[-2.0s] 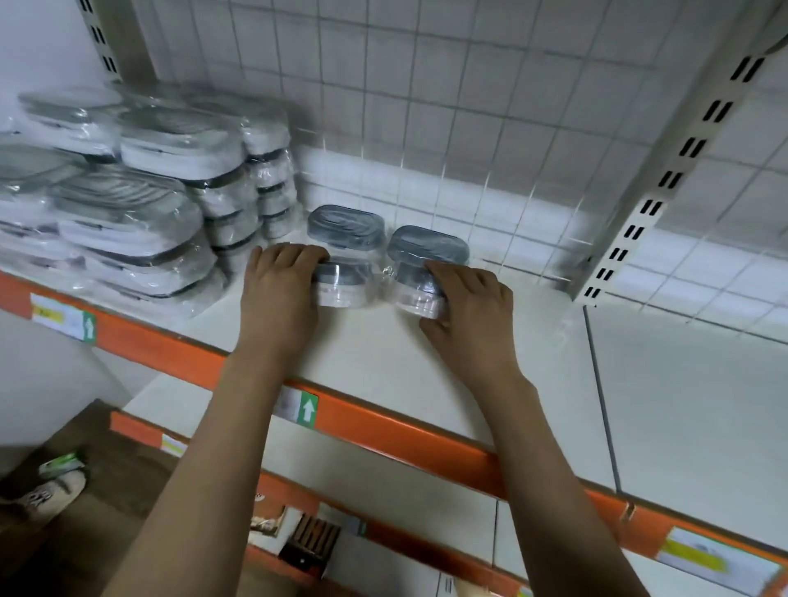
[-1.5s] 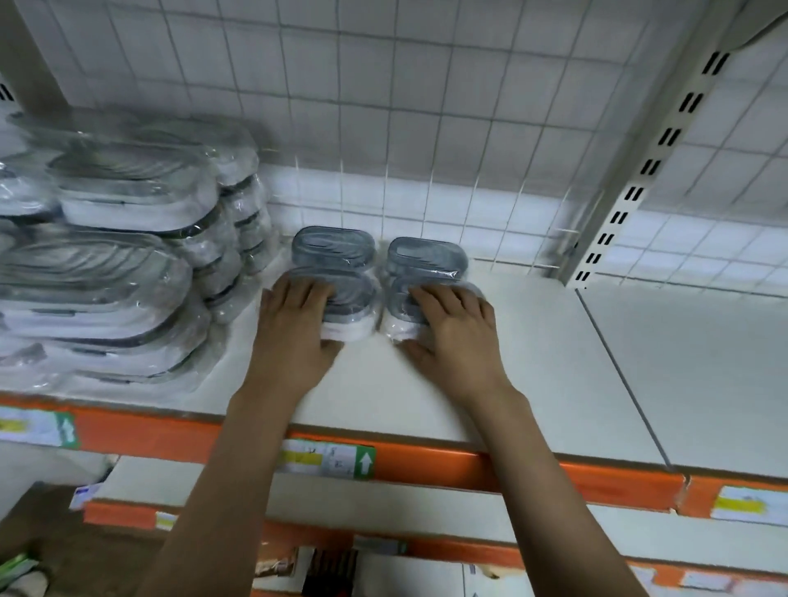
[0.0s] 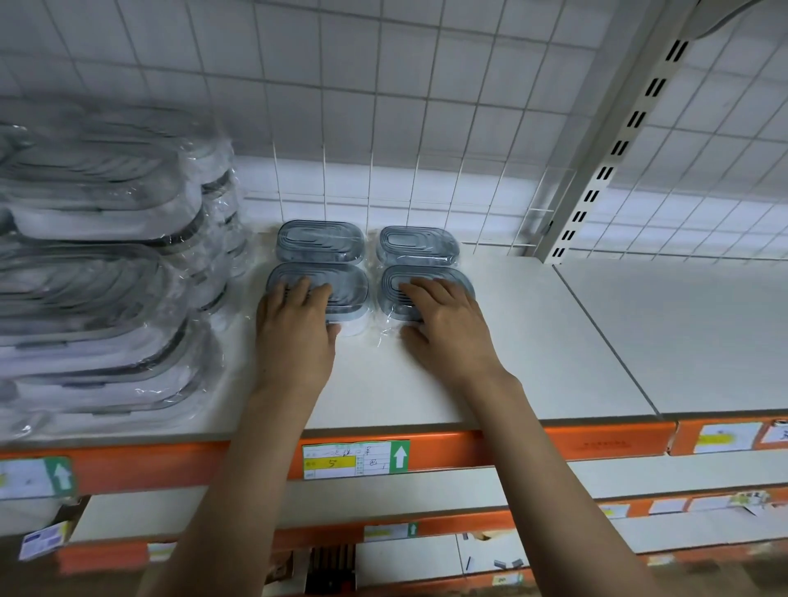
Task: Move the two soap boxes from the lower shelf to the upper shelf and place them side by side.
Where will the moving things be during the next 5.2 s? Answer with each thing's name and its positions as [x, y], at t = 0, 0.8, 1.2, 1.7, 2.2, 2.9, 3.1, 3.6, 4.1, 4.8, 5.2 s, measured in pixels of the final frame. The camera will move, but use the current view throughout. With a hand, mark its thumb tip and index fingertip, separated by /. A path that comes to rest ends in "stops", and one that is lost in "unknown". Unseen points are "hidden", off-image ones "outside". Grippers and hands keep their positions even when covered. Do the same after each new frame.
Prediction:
left hand: [329, 330]/[320, 293] [660, 374]/[634, 332] [754, 389]/[723, 354] outside/[778, 371] outside outside outside outside outside outside outside
right hand: [410, 332]/[404, 288] [682, 381]/[677, 330] [765, 393]/[756, 343] outside outside outside outside outside outside outside outside

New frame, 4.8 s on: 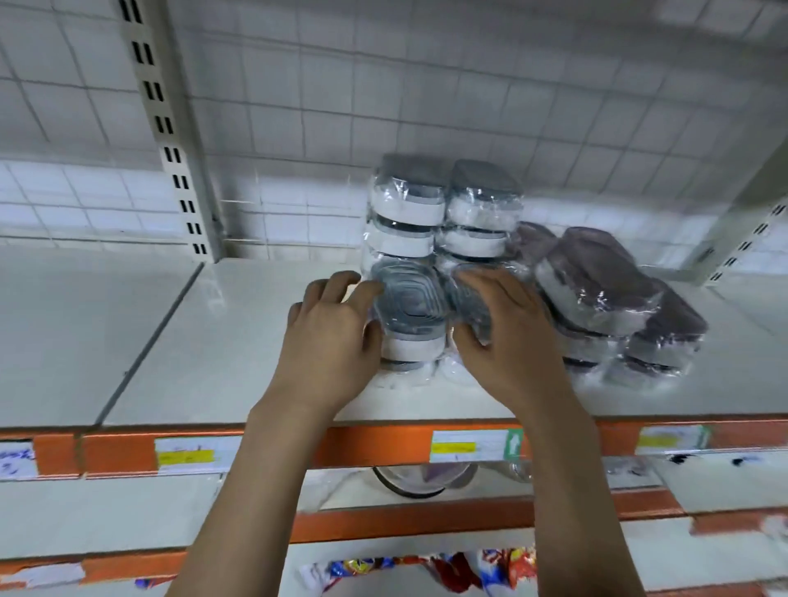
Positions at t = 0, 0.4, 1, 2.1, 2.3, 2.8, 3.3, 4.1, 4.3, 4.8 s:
wrapped grey-lidded soap box: [409, 308] [409, 305] [378, 313] outside outside outside outside hidden hidden hidden
wrapped grey-lidded soap box: [478, 302] [486, 306] [469, 305] outside outside outside outside hidden hidden outside
left hand: [367, 325]/[374, 290] [445, 368]/[432, 283] [395, 366]/[381, 286] outside outside outside outside unknown
right hand: [458, 316]/[459, 275] [460, 355]/[477, 272] [453, 356]/[467, 278] outside outside outside outside outside outside outside

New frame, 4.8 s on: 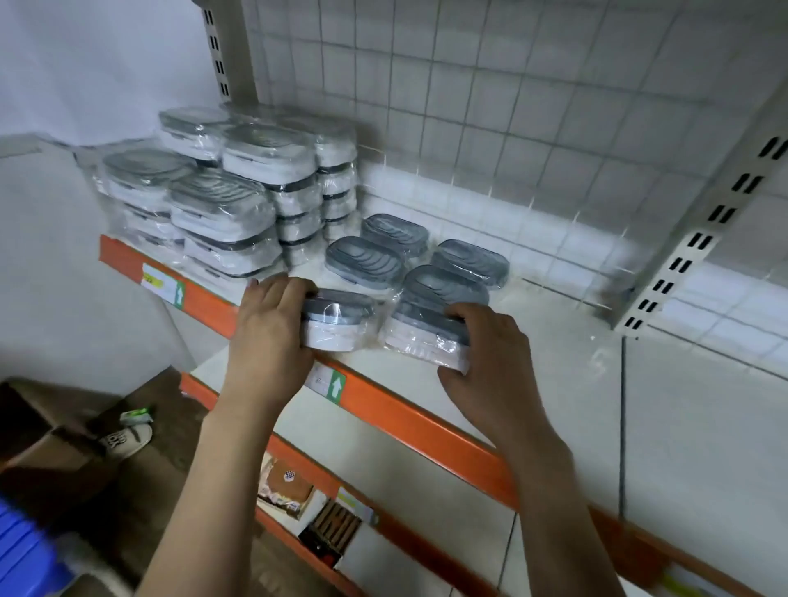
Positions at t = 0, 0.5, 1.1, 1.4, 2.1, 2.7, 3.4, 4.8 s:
wrapped grey-lidded soap box: [337, 321] [304, 292] [297, 284] [299, 282] [351, 331] [351, 331] hidden hidden
wrapped grey-lidded soap box: [427, 335] [388, 324] [389, 329] [392, 327] [437, 367] hidden hidden hidden
left hand: [290, 333]/[306, 300] [302, 330]/[327, 278] [329, 341]/[332, 300] [331, 330]/[336, 293] [589, 493]/[567, 449] outside/[691, 538] outside unknown
right hand: [444, 364]/[444, 312] [378, 356]/[418, 318] [370, 349]/[401, 329] [370, 345]/[403, 326] [686, 538]/[681, 487] outside outside unknown

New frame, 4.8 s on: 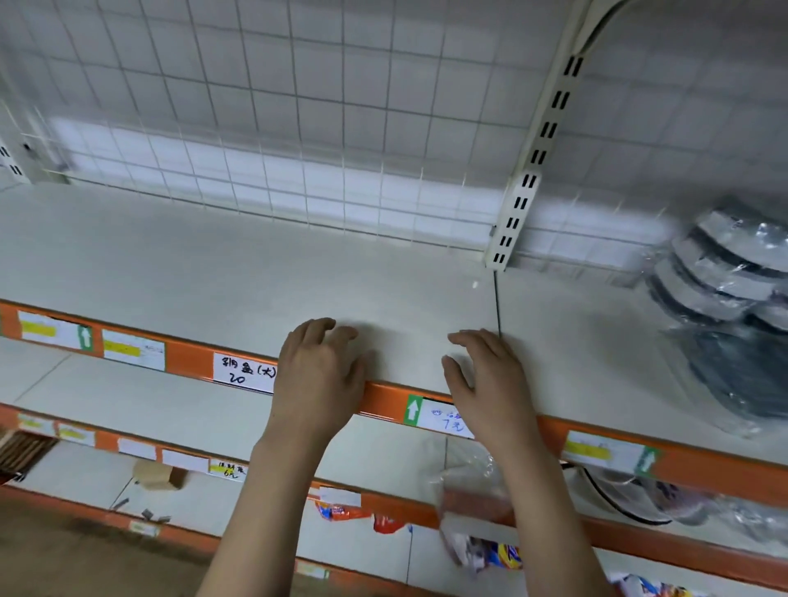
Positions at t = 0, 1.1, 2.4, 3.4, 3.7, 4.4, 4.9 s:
wrapped grey-lidded soap box: [746, 236] [746, 236] [747, 217] [443, 301] [295, 305] outside outside
wrapped grey-lidded soap box: hidden outside outside [573, 288] [393, 291] [63, 262] outside
left hand: [351, 367]/[346, 348] [716, 375]/[685, 348] [787, 258]/outside [460, 348]/[445, 280] [274, 357]/[265, 292] outside outside
right hand: [450, 355]/[450, 341] outside outside [559, 332]/[582, 272] [408, 332]/[425, 269] [127, 300]/[121, 252] outside

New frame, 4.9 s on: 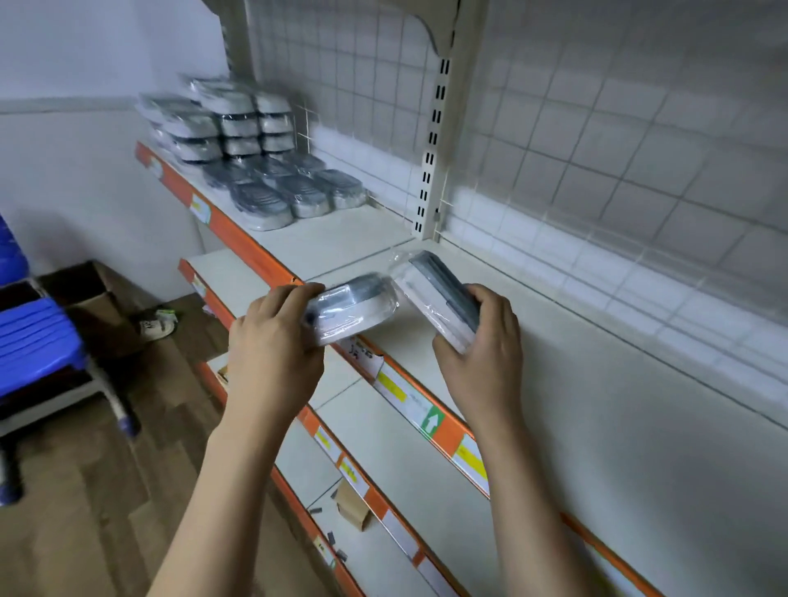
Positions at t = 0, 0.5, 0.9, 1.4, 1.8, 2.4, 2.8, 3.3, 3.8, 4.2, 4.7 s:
wrapped grey-lidded soap box: [352, 308] [197, 226] [191, 192] [242, 161] [279, 142] [310, 152] [306, 154] [309, 156] [306, 154] stops
wrapped grey-lidded soap box: [436, 298] [268, 225] [252, 193] [286, 166] [309, 171] [340, 172] stops
left hand: [307, 343]/[318, 289] [149, 239]/[163, 204] [146, 199]/[161, 169] [202, 167]/[217, 138] [246, 137]/[265, 115] [287, 156]/[302, 134] [296, 157]/[309, 139] [300, 158]/[311, 137] [297, 156]/[309, 129] [296, 156]/[308, 140] [311, 210]/[324, 197]
right hand: [448, 340]/[462, 292] [261, 251]/[277, 212] [239, 214]/[254, 179] [270, 182]/[284, 154] [295, 183]/[304, 154] [311, 176]/[334, 159] [314, 177]/[333, 165] [318, 176]/[336, 164] [313, 164]/[333, 149] [326, 168]/[341, 153] [344, 246]/[363, 219]

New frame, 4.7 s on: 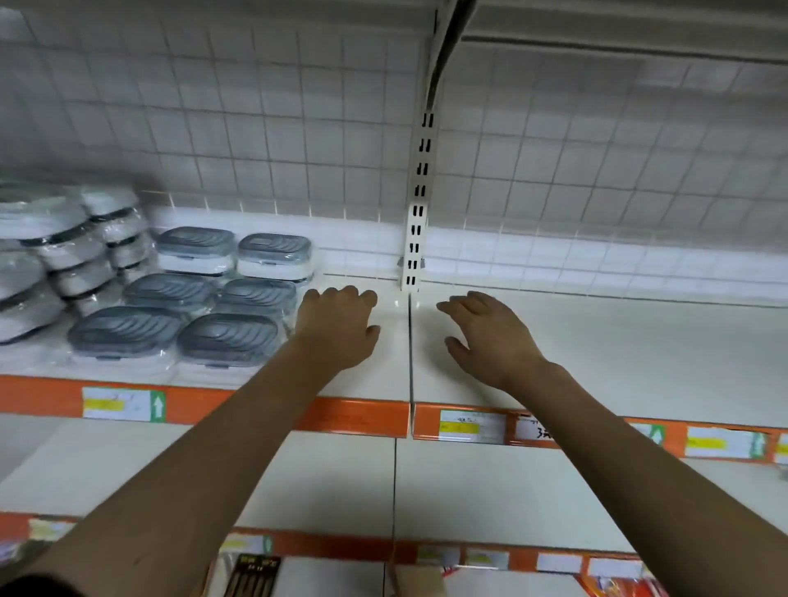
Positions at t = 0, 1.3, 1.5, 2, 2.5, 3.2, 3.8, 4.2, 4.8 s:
left hand: [381, 316]/[370, 293] [716, 403]/[684, 381] [707, 398]/[675, 379] [758, 385]/[729, 368] outside outside outside outside outside
right hand: [447, 336]/[438, 299] [758, 405]/[716, 380] [753, 411]/[722, 383] outside outside outside outside outside outside

